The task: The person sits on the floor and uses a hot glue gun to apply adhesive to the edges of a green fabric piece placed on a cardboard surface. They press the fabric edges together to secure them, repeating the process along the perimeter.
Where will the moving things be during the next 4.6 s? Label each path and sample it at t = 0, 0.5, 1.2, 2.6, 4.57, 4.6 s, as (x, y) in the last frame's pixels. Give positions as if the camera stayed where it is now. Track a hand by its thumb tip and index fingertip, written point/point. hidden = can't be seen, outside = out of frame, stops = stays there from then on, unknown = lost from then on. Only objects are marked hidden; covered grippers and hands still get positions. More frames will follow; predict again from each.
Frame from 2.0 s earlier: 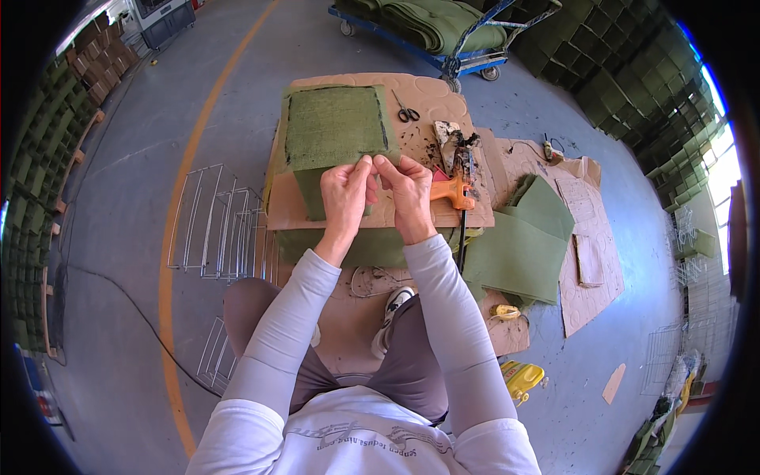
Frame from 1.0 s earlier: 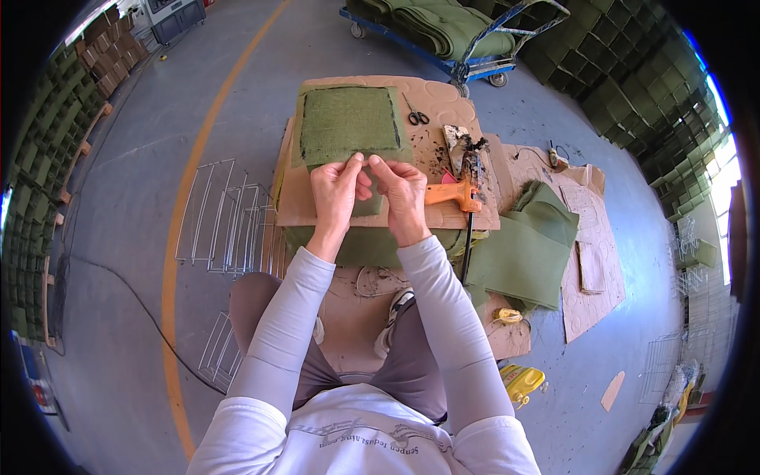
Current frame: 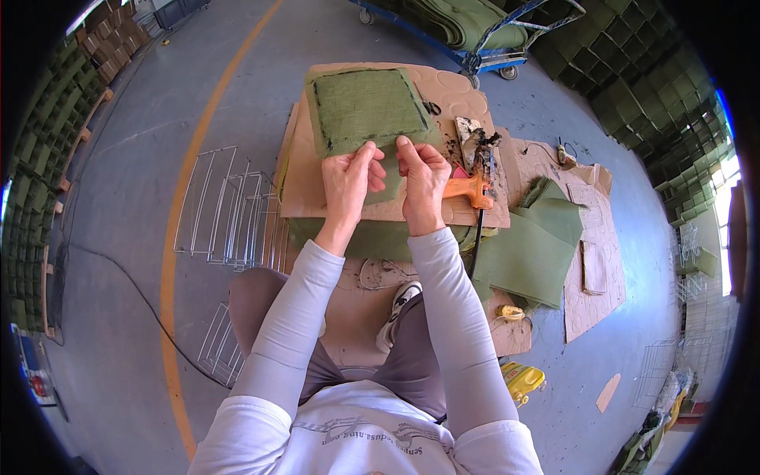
left hand: (370, 143)/(382, 158) (368, 146)/(378, 156) (351, 144)/(363, 155) (298, 102)/(302, 98) (346, 97)/(320, 83) (348, 98)/(321, 83)
right hand: (401, 138)/(401, 151) (388, 139)/(385, 150) (368, 143)/(367, 153) (374, 150)/(375, 163) (426, 108)/(411, 115) (428, 106)/(413, 113)

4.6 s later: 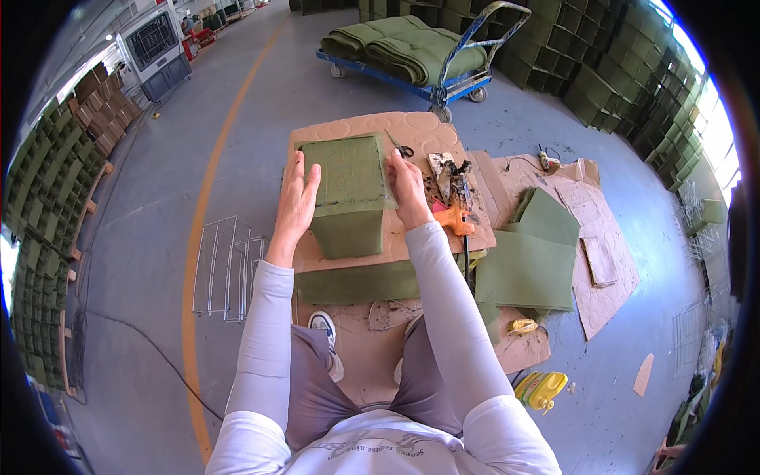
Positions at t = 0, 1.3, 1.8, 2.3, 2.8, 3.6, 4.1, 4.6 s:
orange hot glue gun: (456, 213) (456, 213) (449, 213) (451, 204) (457, 187) (427, 181) (418, 165) (433, 197)
right hand: (391, 153)/(380, 163) (430, 166)/(424, 175) (434, 208)/(437, 218) (440, 199)/(446, 202) (444, 218)/(450, 210) (420, 218)/(425, 210) (412, 200)/(418, 194) (432, 236)/(435, 229)

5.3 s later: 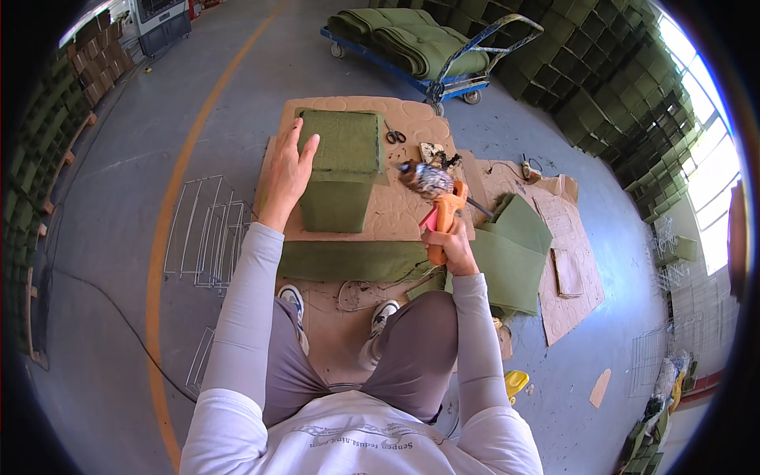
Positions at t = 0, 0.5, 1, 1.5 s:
green fabric box: (340, 164) (348, 161) (355, 158) (355, 157)
orange hot glue gun: (443, 199) (425, 183) (469, 205) (451, 215)
left hand: (316, 136)/(295, 118) (336, 179)/(313, 130) (364, 193)/(359, 148) (358, 194)/(363, 155)
right hand: (426, 235)/(431, 226) (412, 209)/(410, 202) (444, 209)/(450, 211) (432, 210)/(430, 217)

